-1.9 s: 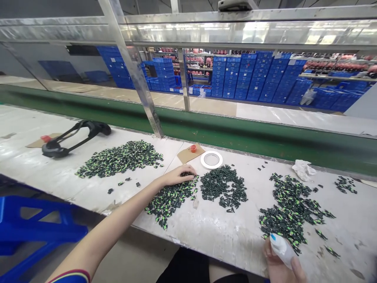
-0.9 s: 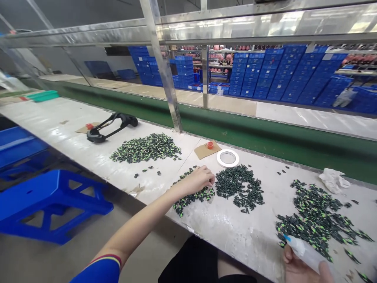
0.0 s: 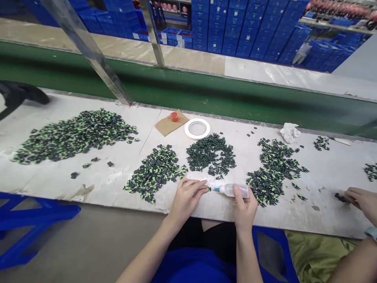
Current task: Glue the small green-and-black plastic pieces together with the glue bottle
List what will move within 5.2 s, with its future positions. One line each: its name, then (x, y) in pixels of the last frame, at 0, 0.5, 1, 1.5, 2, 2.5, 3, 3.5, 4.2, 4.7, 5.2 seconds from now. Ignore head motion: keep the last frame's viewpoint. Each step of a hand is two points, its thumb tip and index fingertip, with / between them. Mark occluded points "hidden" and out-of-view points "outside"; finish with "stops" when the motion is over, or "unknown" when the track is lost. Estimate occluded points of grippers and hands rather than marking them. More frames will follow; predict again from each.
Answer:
glue bottle with blue tip: (234, 190) (232, 190) (231, 190) (232, 191) (242, 182) stops
small dark plastic clip: hidden hidden hidden hidden hidden hidden (220, 183) (219, 184) (212, 188) (212, 188) (209, 189)
left hand: (206, 188)/(209, 182) (206, 187)/(207, 189) (207, 186)/(207, 189) (207, 187)/(207, 189) (206, 189)/(208, 187) (201, 188)/(204, 187) (198, 189)/(201, 188) (200, 188)/(204, 187) (203, 188)/(206, 185) (203, 188)/(206, 186) (205, 190)/(207, 189)
right hand: (235, 185)/(234, 192) (232, 184)/(232, 191) (232, 185)/(232, 192) (233, 185)/(233, 193) (234, 183)/(248, 183) (216, 187)/(215, 180) (218, 186)/(217, 179) (222, 188)/(216, 186) (212, 191)/(209, 185) (212, 191)/(210, 186) (209, 192)/(207, 189)

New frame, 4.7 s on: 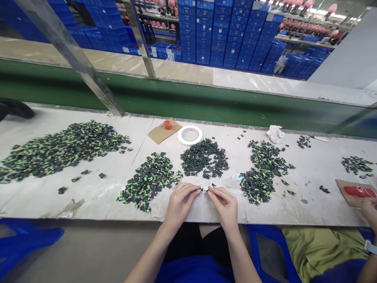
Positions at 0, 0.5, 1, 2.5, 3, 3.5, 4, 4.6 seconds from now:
glue bottle with blue tip: (237, 179) (237, 179) (237, 179) (237, 179) (238, 182) (250, 186) (230, 189) (226, 187)
left hand: (199, 191)/(202, 188) (200, 192)/(203, 192) (204, 196)/(207, 193) (179, 171)/(182, 174) (184, 169)/(188, 167) (207, 186)/(208, 183) (202, 191)/(202, 186) (202, 191)/(203, 190)
right hand: (208, 193)/(205, 189) (204, 193)/(203, 192) (208, 197)/(211, 191) (240, 187)/(257, 173) (226, 180)/(236, 173) (252, 185)/(249, 183) (229, 184)/(228, 189) (225, 183)/(223, 189)

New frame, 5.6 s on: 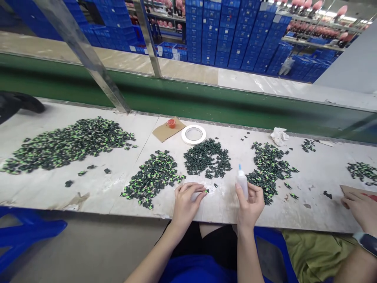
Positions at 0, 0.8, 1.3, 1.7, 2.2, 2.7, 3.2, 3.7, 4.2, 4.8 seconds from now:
glue bottle with blue tip: (242, 183) (238, 176) (238, 176) (238, 176) (238, 176) (238, 176) (238, 176) (238, 176) (238, 176) (235, 182)
green-and-black plastic piece: (207, 190) (207, 190) (202, 188) (204, 188) (206, 190) (216, 195) (222, 201) (220, 201) (239, 197) hidden
small dark plastic clip: (216, 185) (216, 185) (215, 188) (206, 189) (207, 190) (218, 196) (223, 201) (221, 201) (240, 198) hidden
left hand: (204, 191)/(205, 189) (203, 191)/(205, 191) (200, 190)/(202, 186) (200, 191)/(205, 186) (204, 192)/(209, 189) (214, 197)/(220, 194) (220, 203)/(225, 203) (217, 202)/(221, 201) (206, 190)/(208, 187) (198, 184)/(202, 186)
right hand: (237, 184)/(246, 185) (226, 180)/(250, 176) (217, 188)/(213, 187) (208, 191)/(205, 188) (210, 194)/(204, 192) (218, 198)/(220, 187) (222, 203)/(227, 193) (221, 203)/(224, 191) (243, 200)/(242, 191) (227, 180)/(234, 177)

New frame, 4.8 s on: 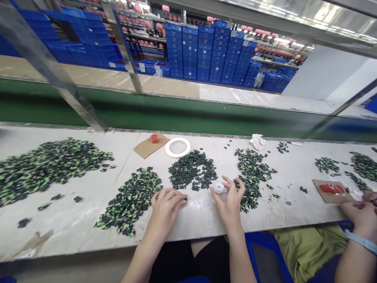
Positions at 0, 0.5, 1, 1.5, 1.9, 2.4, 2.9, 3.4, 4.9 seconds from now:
glue bottle with blue tip: (220, 189) (229, 204) (226, 199) (216, 198) (216, 198) (216, 199) (226, 192) (222, 185) (222, 185)
green-and-black plastic piece: (186, 199) (194, 205) (195, 202) (196, 201) (196, 200) (196, 200) (196, 200) (196, 200) (181, 196)
left hand: (184, 197)/(188, 198) (193, 207)/(194, 194) (192, 202)/(191, 190) (192, 201)/(191, 192) (192, 201)/(192, 195) (192, 201)/(192, 195) (192, 201)/(193, 195) (194, 200)/(197, 199) (178, 199)/(180, 197)
right hand: (213, 188)/(219, 185) (223, 206)/(223, 202) (222, 197)/(221, 200) (216, 195)/(215, 204) (215, 194)/(214, 202) (215, 194)/(215, 205) (222, 193)/(228, 190) (211, 193)/(213, 190) (199, 188)/(195, 187)

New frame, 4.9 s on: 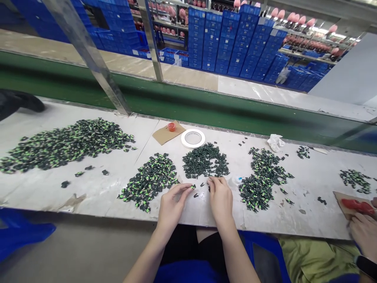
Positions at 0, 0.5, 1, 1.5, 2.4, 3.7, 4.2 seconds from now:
glue bottle with blue tip: (236, 182) (236, 182) (236, 182) (236, 182) (236, 182) (232, 192) (224, 196)
green-and-black plastic piece: (194, 186) (199, 188) (206, 192) (213, 198) (214, 203) hidden hidden
small dark plastic clip: (209, 185) (201, 186) (208, 192) (214, 198) (216, 203) hidden hidden
green-and-black plastic piece: hidden hidden hidden hidden hidden (186, 186) (201, 192)
left hand: (191, 189)/(193, 187) (195, 190)/(199, 188) (204, 194)/(207, 191) (210, 200)/(214, 199) (213, 205)/(216, 204) (184, 186)/(186, 188) (197, 192)/(198, 192)
right hand: (211, 182)/(206, 180) (202, 187)/(199, 188) (209, 194)/(206, 195) (215, 202)/(210, 201) (217, 206)/(214, 208) (225, 195)/(233, 193) (221, 193)/(221, 197)

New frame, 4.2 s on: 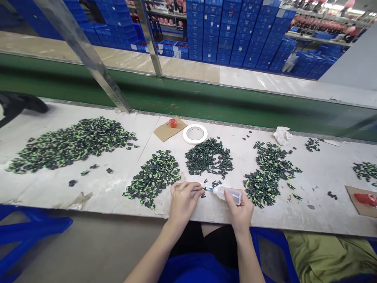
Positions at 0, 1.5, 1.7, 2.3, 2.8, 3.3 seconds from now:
glue bottle with blue tip: (228, 193) (227, 195) (227, 195) (239, 181) (237, 175) (237, 175)
green-and-black plastic piece: (204, 189) (204, 189) (204, 189) (203, 188) (194, 185) (202, 192)
left hand: (200, 189)/(202, 188) (201, 188)/(201, 190) (201, 188)/(201, 191) (200, 188)/(203, 189) (189, 186)/(193, 186) (197, 194)/(201, 192)
right hand: (225, 190)/(225, 194) (224, 189)/(224, 197) (225, 189)/(226, 199) (229, 178)/(241, 176) (203, 196)/(199, 197) (213, 195)/(206, 190)

